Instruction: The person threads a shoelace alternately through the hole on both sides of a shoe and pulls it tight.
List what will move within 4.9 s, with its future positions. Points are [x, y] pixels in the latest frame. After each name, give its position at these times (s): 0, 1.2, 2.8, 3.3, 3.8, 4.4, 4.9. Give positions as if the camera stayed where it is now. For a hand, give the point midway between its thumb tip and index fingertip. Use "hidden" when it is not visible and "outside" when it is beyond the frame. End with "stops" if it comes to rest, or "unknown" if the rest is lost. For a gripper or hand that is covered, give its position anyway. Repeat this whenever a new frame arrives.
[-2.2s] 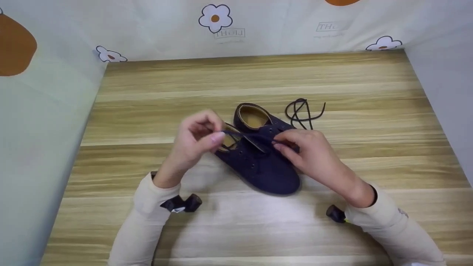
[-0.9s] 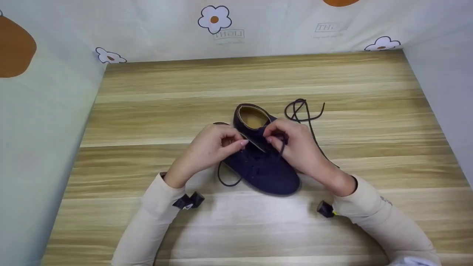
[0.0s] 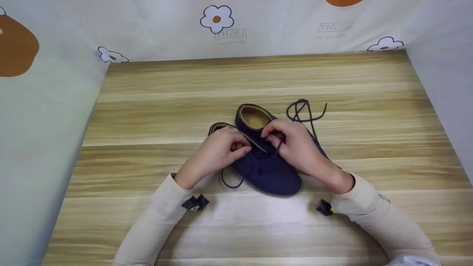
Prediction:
dark shoelace threaded in shoe: [239, 175] [250, 171] [249, 141] [251, 145] [253, 149] [259, 158] [259, 158]
left hand: [246, 151] [224, 128] [226, 124] [231, 129] [238, 144] [247, 152] [249, 157]
right hand: [263, 140] [260, 146] [262, 147] stops

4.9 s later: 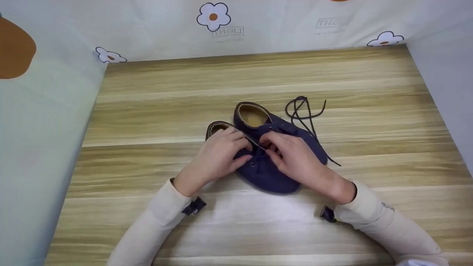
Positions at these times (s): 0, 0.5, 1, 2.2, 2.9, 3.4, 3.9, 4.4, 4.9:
dark shoelace threaded in shoe: [257, 157] [254, 155] [253, 154] [251, 153] [252, 151] [249, 151] [248, 149] [245, 146] [241, 144]
left hand: [248, 155] [244, 158] [242, 156] [241, 157] [245, 151] [240, 146] [235, 147] [227, 149] [231, 137]

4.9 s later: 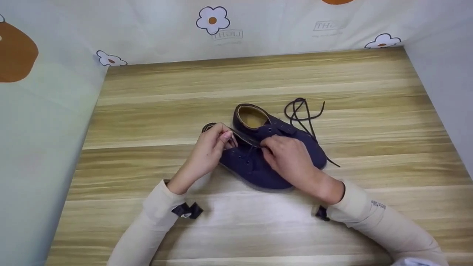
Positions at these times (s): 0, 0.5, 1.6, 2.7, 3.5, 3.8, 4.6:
dark shoelace threaded in shoe: [241, 146] [221, 142] [221, 142] [237, 151] [214, 140] [235, 145] [244, 147]
left hand: [230, 139] [200, 122] [204, 118] [236, 151] [189, 104] [233, 135] [240, 136]
right hand: [260, 149] [260, 155] [255, 144] [244, 140] stops

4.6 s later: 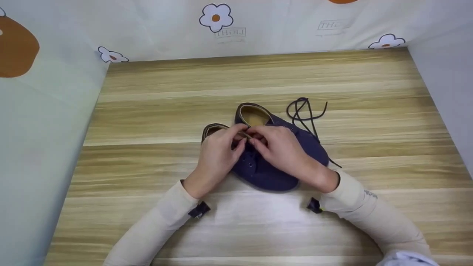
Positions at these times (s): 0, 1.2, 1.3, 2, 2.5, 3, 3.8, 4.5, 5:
dark shoelace threaded in shoe: [246, 146] [243, 145] [243, 145] [227, 137] [237, 141] [230, 139] [239, 141] stops
left hand: [242, 135] [246, 143] [247, 143] [201, 100] [224, 136] [221, 123] [222, 141] [222, 128] [227, 129]
right hand: [246, 138] [249, 146] [249, 146] [248, 150] [249, 149] stops

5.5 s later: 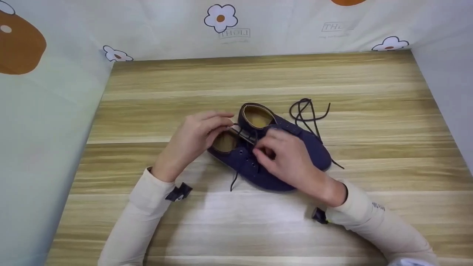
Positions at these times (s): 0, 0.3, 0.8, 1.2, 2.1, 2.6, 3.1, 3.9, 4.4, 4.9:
dark shoelace threaded in shoe: [247, 138] [251, 141] [251, 142] [250, 143] [249, 143] [249, 143] [249, 144] [250, 146] [223, 147] [204, 146]
left hand: [230, 130] [238, 142] [241, 146] [239, 148] [241, 147] [238, 150] [240, 150] [242, 155] [159, 97] [131, 85]
right hand: [252, 152] [248, 159] stops

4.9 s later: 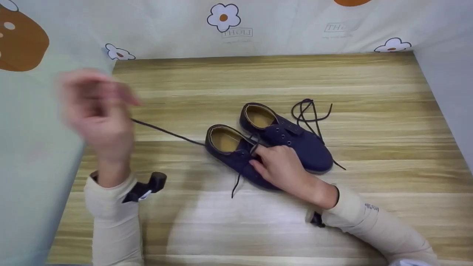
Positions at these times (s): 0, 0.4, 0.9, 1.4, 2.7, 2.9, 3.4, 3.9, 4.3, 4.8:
navy blue shoe: [246, 163] [247, 164] [247, 163] [247, 163] [247, 162] [246, 163] [247, 163] [262, 167] stops
dark shoelace threaded in shoe: [207, 145] [249, 150] [249, 145] [247, 147] [238, 133] [236, 134] [239, 138] [227, 133] stops
left hand: [135, 84] [234, 159] [236, 133] [229, 140] [216, 126] [218, 133] [221, 147] [244, 144] [277, 144] [296, 133]
right hand: [251, 162] [251, 161] [250, 162] [251, 162] [249, 161] [248, 161] [252, 155] [310, 126] [326, 143] [315, 133]

